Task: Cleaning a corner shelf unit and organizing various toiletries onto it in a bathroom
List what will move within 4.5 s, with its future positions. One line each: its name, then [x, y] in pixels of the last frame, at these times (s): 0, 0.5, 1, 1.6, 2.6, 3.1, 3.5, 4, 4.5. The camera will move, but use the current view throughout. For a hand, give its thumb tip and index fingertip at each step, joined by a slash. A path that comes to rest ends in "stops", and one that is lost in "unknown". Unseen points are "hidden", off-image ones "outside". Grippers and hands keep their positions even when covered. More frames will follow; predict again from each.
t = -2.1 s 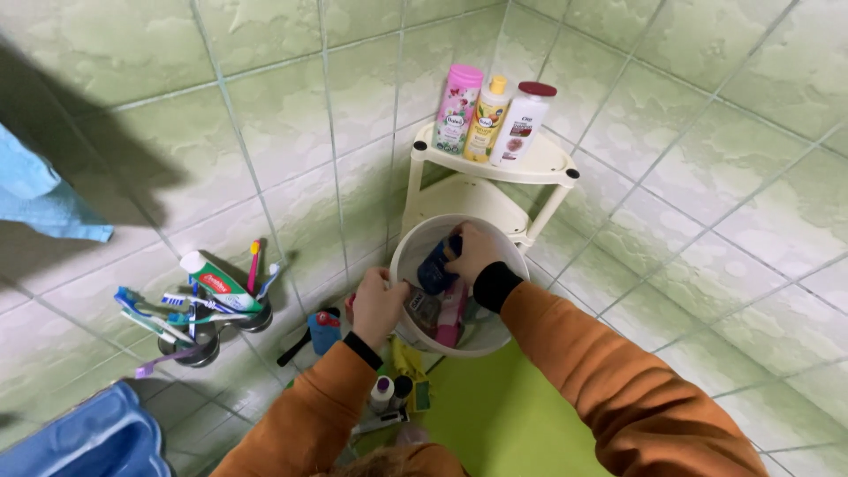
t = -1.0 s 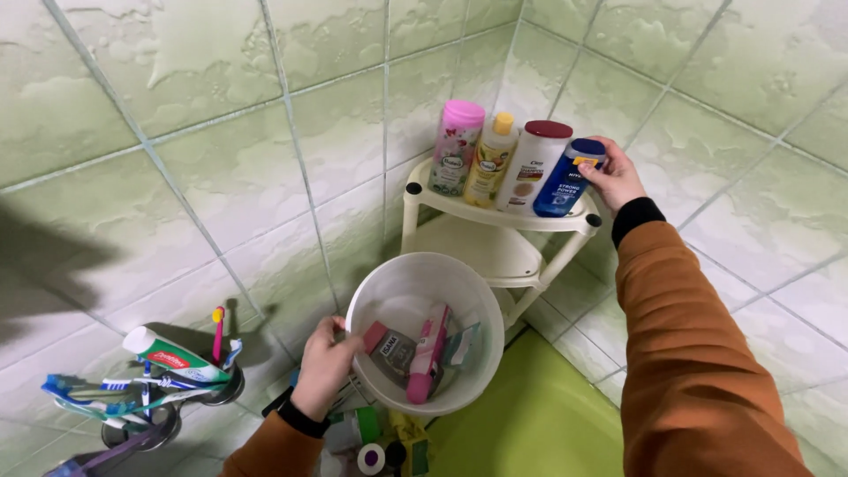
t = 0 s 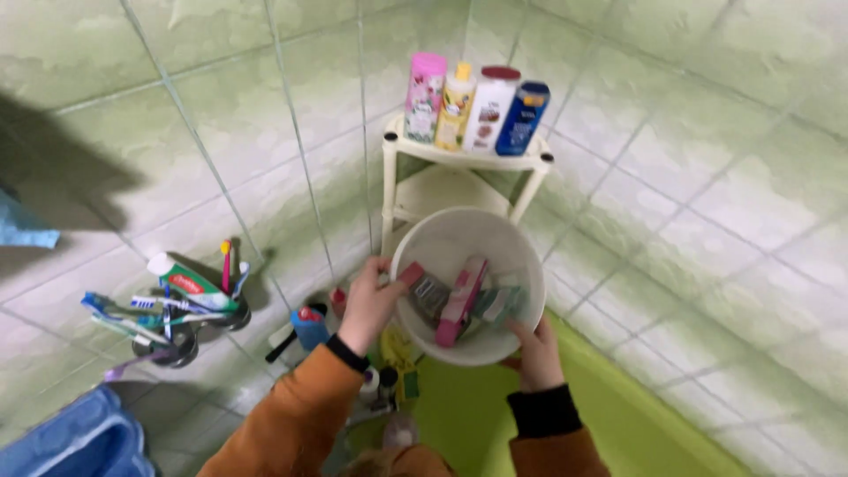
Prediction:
white plastic bucket: [468, 285] [523, 384] outside outside [608, 389] [613, 390] [603, 376] [589, 342] [572, 332]
grey bottle with red cap: [425, 290] [491, 389] [585, 439] hidden [429, 210] [427, 191] stops
left hand: [406, 286]/[396, 270] [502, 375]/[510, 362] [594, 445]/[601, 428] [621, 474]/[608, 461] [437, 231]/[419, 209] [432, 200]/[423, 183] [425, 202]/[417, 187] [426, 219]/[402, 188] [427, 216]/[409, 177]
right hand: [510, 317]/[525, 302] [576, 450]/[600, 417] outside outside [637, 460]/[667, 442] [635, 452]/[665, 439] [624, 437]/[651, 420] [611, 399]/[633, 379] [596, 386]/[618, 365]

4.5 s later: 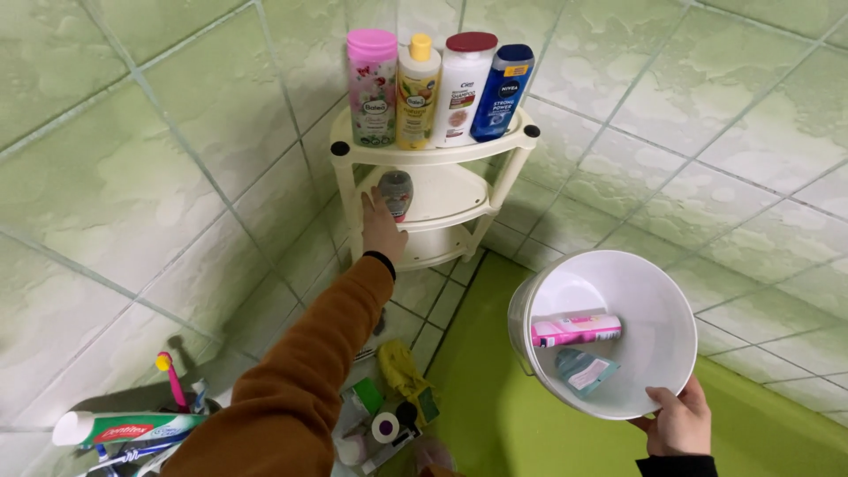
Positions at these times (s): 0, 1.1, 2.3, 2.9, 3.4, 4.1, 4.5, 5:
white plastic bucket: [607, 334] [536, 371] [542, 339] [513, 310] [517, 315] [529, 354] [548, 390] [561, 392]
pink spray can: [576, 330] [576, 330] [576, 330] [576, 330] [576, 330] [523, 353] [531, 353] [543, 337]
small teal packet: [584, 371] hidden [415, 286] [381, 252] stops
left hand: [405, 230]/[372, 189] [533, 440]/[583, 405] [406, 285]/[410, 279] [373, 256]/[382, 248] [375, 251]/[374, 240] [520, 364]/[515, 360] [516, 376]/[516, 345] [555, 377]/[560, 374]
right hand: [653, 395]/[666, 361] [592, 447]/[617, 393] [576, 396]/[594, 360] [538, 352]/[551, 330] [541, 355]/[553, 334] [572, 413]/[598, 382] [600, 458]/[630, 420] [612, 457]/[643, 421]

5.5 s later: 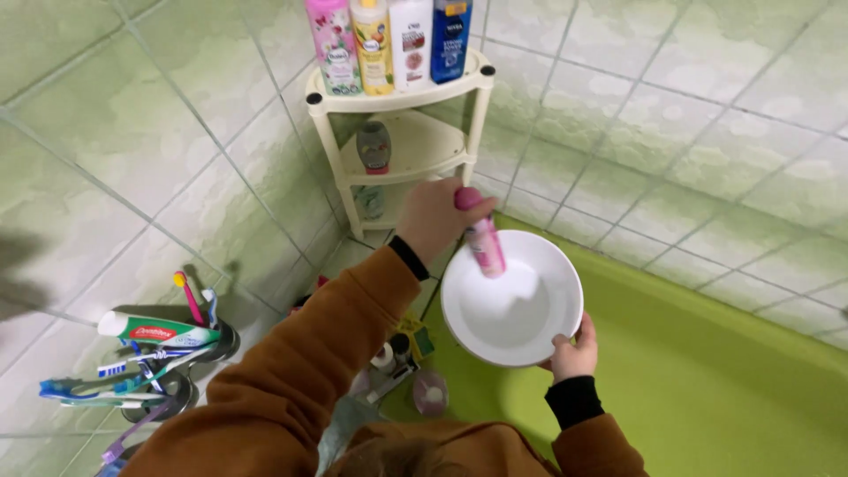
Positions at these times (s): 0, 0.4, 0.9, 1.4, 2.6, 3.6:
white plastic bucket: [511, 298] [521, 276] [518, 244] [504, 227] [520, 239] [446, 266]
pink spray can: [481, 233] [417, 153] [405, 143] [406, 140] [401, 138] [394, 129]
left hand: [497, 205]/[461, 211] [414, 136]/[395, 150] [415, 135]/[392, 133] [413, 121]/[395, 138] [412, 136]/[381, 121] [350, 326]/[341, 323]
right hand: [559, 337]/[581, 310] [564, 317]/[584, 288] [557, 277]/[574, 253] [543, 256]/[556, 233] [560, 274]/[576, 250] [465, 287]/[486, 282]

